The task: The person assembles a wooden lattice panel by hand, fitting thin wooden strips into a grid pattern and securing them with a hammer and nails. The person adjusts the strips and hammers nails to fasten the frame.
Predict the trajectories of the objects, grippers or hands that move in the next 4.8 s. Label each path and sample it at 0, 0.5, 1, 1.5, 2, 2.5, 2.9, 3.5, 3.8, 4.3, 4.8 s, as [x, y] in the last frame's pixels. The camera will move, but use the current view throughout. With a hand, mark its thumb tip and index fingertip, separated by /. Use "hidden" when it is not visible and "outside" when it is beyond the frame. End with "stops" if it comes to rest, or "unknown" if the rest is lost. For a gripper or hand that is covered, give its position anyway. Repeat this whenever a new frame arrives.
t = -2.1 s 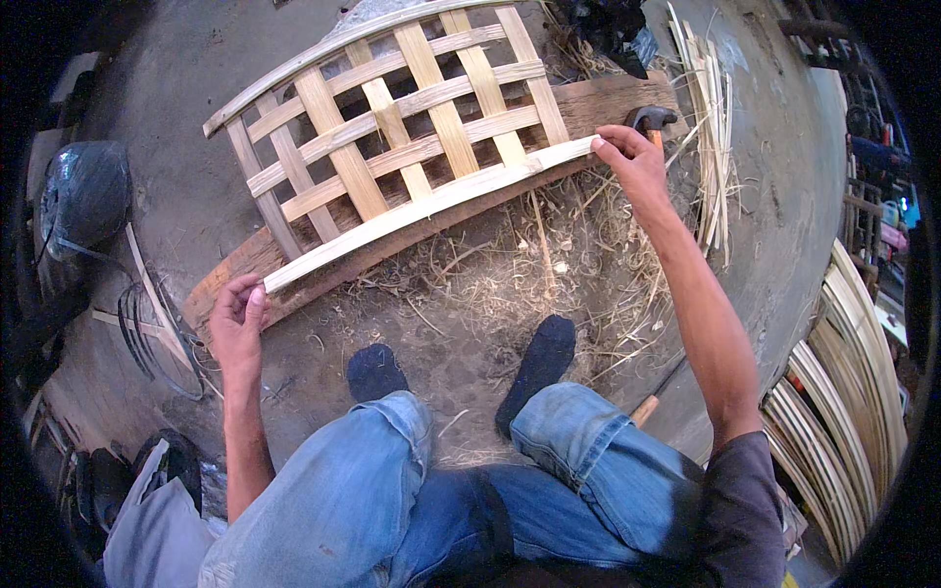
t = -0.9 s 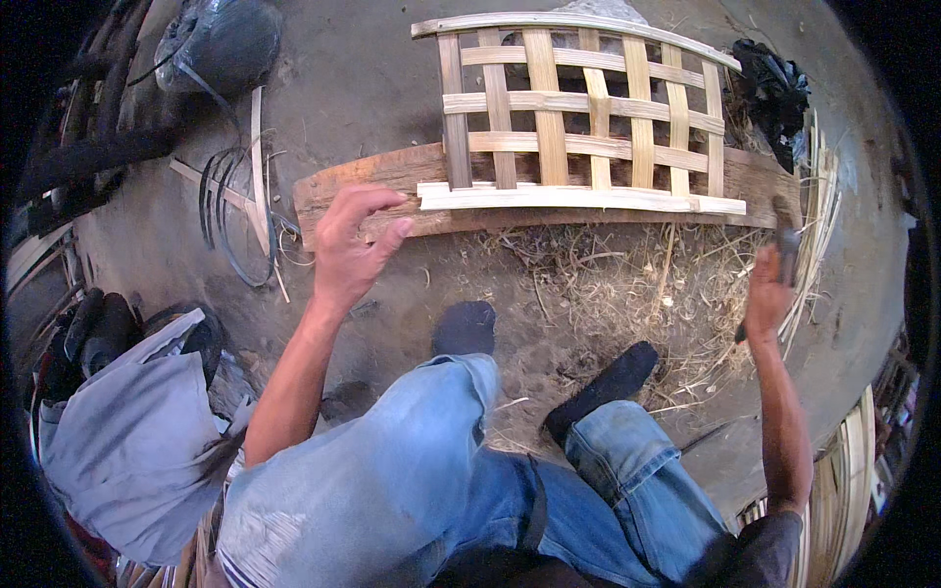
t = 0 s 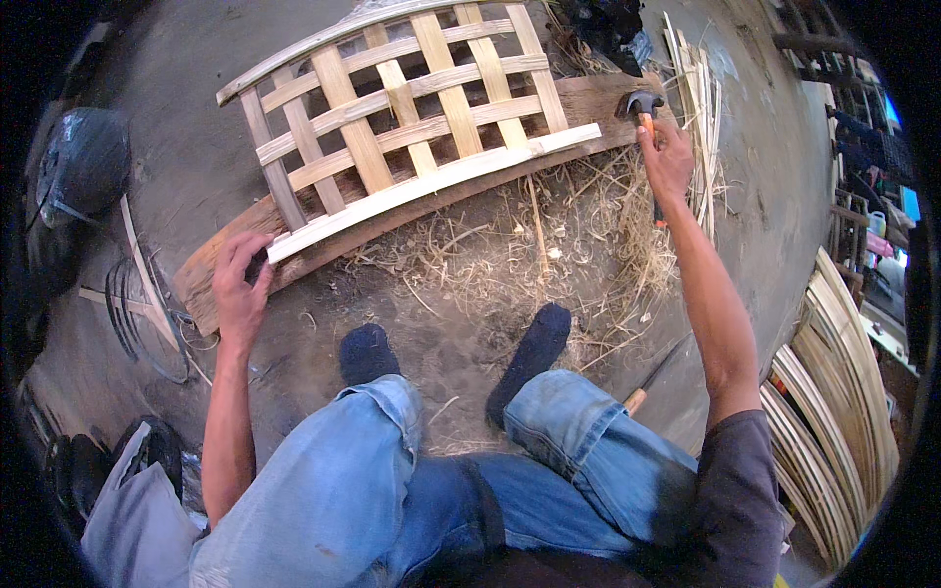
long pale bamboo strip: [435, 179] [435, 179] [435, 180] [436, 182] [442, 183] [441, 180] [440, 181] [458, 178] [455, 179] [445, 181] [445, 179]
left hand: [269, 264]/[266, 237] [267, 265]/[265, 242] [271, 265]/[267, 242] [292, 264]/[262, 221] [373, 239]/[365, 191] [368, 228]/[357, 202] [367, 227]/[356, 201] [285, 233]/[263, 199] [262, 264]/[257, 251] [276, 260]/[272, 247] [295, 269]/[270, 226]
right hand: [645, 129]/[656, 122] [587, 152]/[591, 125] [585, 148]/[589, 130] [586, 149]/[589, 128] [584, 150]/[588, 130] [583, 150]/[585, 130] [584, 150]/[586, 131] [609, 135]/[601, 118] [611, 126]/[601, 118] [608, 130]/[602, 119] [596, 148]/[595, 125]

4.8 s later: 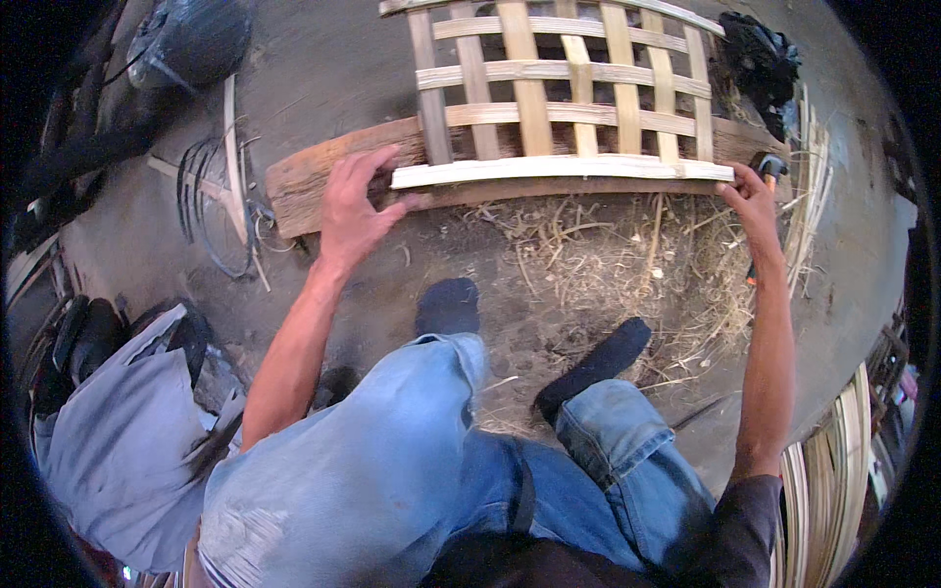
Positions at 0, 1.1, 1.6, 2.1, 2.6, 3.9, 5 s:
left hand: [404, 201]/[394, 150] [390, 179]/[382, 166] [397, 176]/[389, 165] [439, 199]/[426, 143] [440, 193]/[429, 142] [437, 195]/[422, 129] [415, 193]/[400, 165]
right hand: [716, 187]/[720, 166] [736, 169]/[732, 157] stops

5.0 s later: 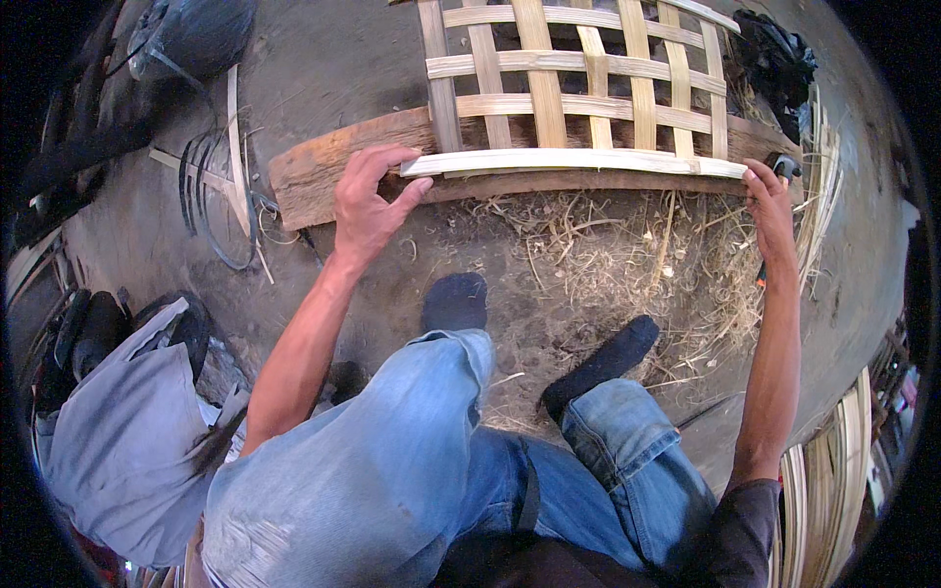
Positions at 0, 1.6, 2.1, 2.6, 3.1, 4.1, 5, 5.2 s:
long pale bamboo strip: [576, 159] [596, 165] [596, 162] [601, 162] [604, 164] [606, 160] [601, 163] [609, 163]
left hand: [427, 184]/[412, 155] [428, 182]/[435, 168] [432, 180]/[439, 169] [430, 179]/[434, 170] [417, 183]/[420, 170] [426, 181]/[426, 170] [435, 181]/[437, 170] [441, 178]/[444, 168]
right hand: [747, 173]/[741, 163] [731, 174]/[732, 167] [731, 172]/[732, 170] [727, 174]/[728, 172] [713, 172]/[714, 167] [759, 171]/[755, 171] outside outside

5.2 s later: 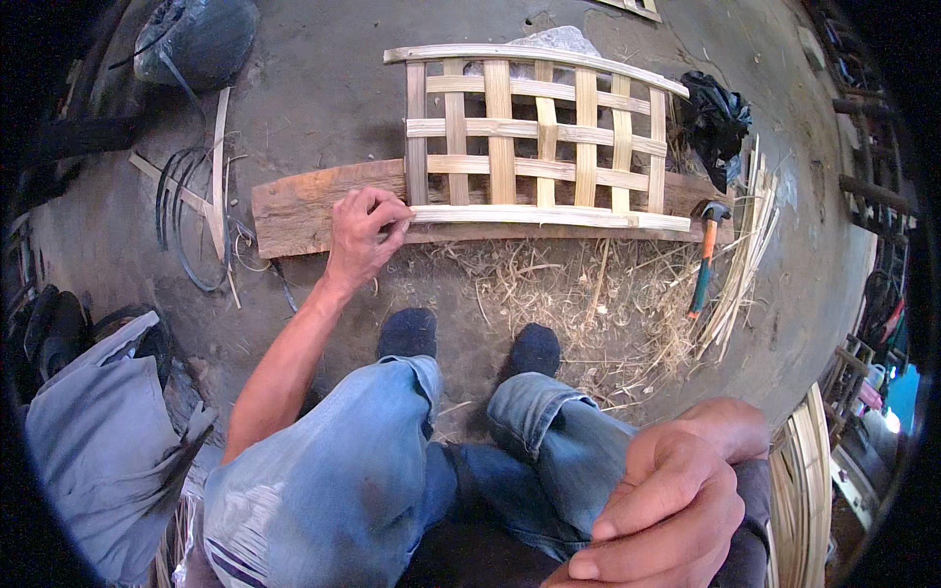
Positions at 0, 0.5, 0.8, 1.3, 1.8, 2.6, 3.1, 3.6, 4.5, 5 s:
long pale bamboo strip: [547, 215] [578, 214] [542, 213] [529, 213] [527, 212] [525, 213] [525, 213] [527, 213] [544, 211] [543, 215]
small metal nail: hidden [452, 213] [432, 207] [421, 209] [422, 210] [422, 212] [424, 211] [421, 212] hidden hidden
left hand: [400, 224]/[403, 216] [401, 227]/[401, 219] [409, 230]/[410, 215] [406, 228]/[408, 210] [409, 227]/[408, 213] [409, 225]/[410, 211] [417, 223]/[415, 211] [416, 221]/[413, 212] [408, 219]/[400, 216] [421, 221]/[415, 216]
right hand: outside [460, 223]/[459, 212] [437, 207]/[439, 201] [431, 215]/[431, 206] [431, 219]/[429, 209] [436, 221]/[429, 214] [438, 220]/[427, 214] [437, 223]/[427, 215] [716, 246]/[724, 243] [715, 245]/[715, 252]

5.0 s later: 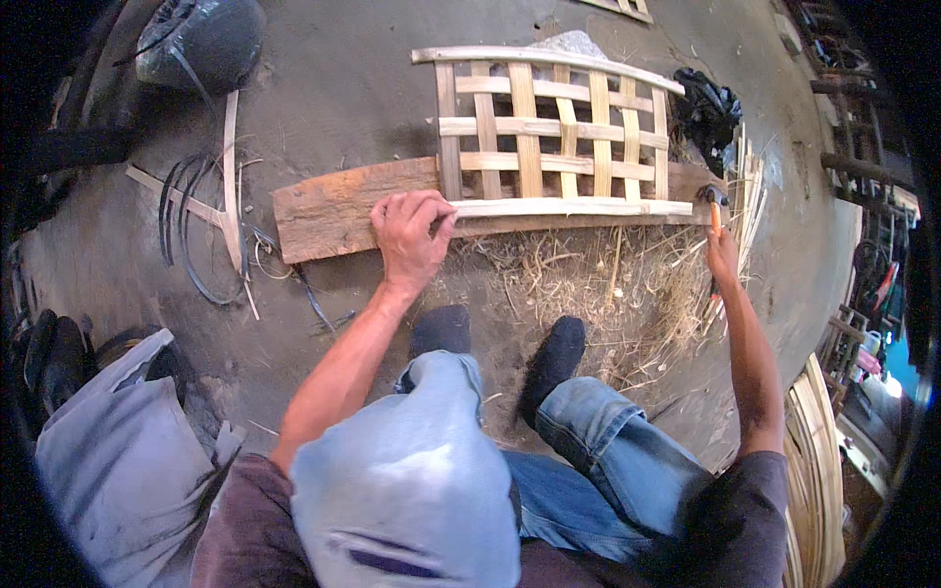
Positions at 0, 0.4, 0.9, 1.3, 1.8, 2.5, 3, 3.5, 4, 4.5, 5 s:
long pale bamboo strip: [568, 207] [561, 205] [558, 205] [580, 207] [558, 204] [546, 204] [547, 204] [547, 205] [520, 204] [540, 205] [584, 198]
claw hammer with orange and green handle: [716, 225] [802, 182] outside [472, 225] [480, 259] [481, 265] [481, 265] [470, 255] [458, 136] [493, 240] [467, 121]
left hand: [451, 217]/[446, 212] [454, 216]/[450, 211] [457, 217]/[451, 211] [458, 218]/[452, 211] [457, 218]/[452, 210] [434, 213]/[433, 205] [425, 222]/[420, 210] stops
right hand: [710, 228]/[710, 234] [800, 179]/[785, 183] [703, 5]/[680, 17] [520, 207]/[510, 220] [494, 262]/[497, 264] [485, 269]/[488, 264] [486, 273]/[488, 262] [476, 266]/[480, 258] [501, 156]/[505, 139] [548, 254]/[535, 236] [493, 151]/[504, 148]

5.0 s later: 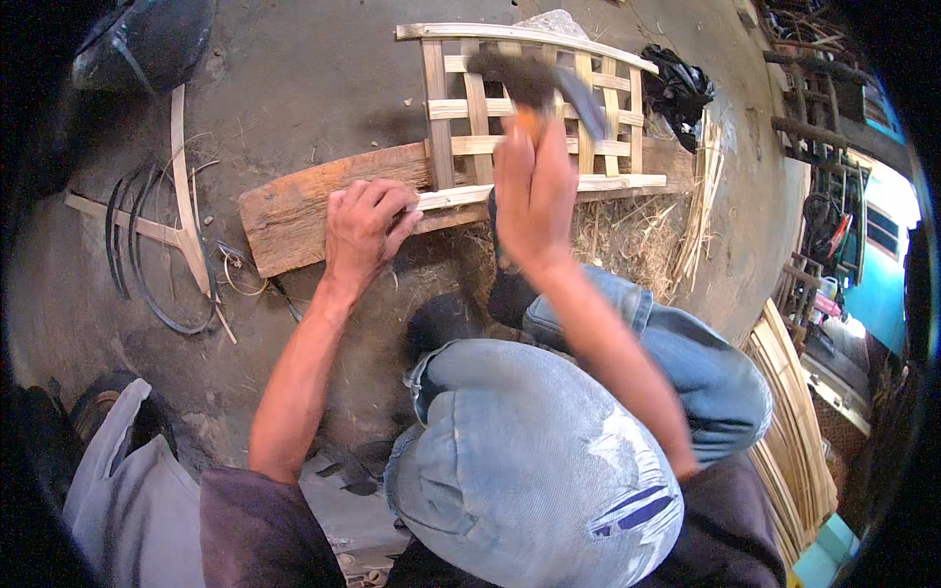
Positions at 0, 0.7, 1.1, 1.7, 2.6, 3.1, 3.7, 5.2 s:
long pale bamboo strip: [585, 184] [549, 188] [554, 185] [553, 182] [552, 188] [551, 184] [558, 179] [570, 185]
claw hammer with orange and green handle: [529, 118] [489, 246] [514, 255] [513, 240] [485, 241] [495, 225] [505, 147] [654, 276]
left hand: [421, 214]/[417, 201] [415, 213]/[418, 201] [416, 210]/[418, 197] [416, 207]/[416, 197] [414, 214]/[416, 202] [412, 210]/[415, 198] [410, 210]/[412, 197] [445, 178]/[451, 170]
right hand: [511, 141]/[517, 136] [477, 261]/[481, 242] [483, 262]/[488, 250] [484, 250]/[489, 244] [474, 249]/[479, 242] [481, 225]/[488, 217] [506, 162]/[518, 164] [671, 99]/[667, 91]

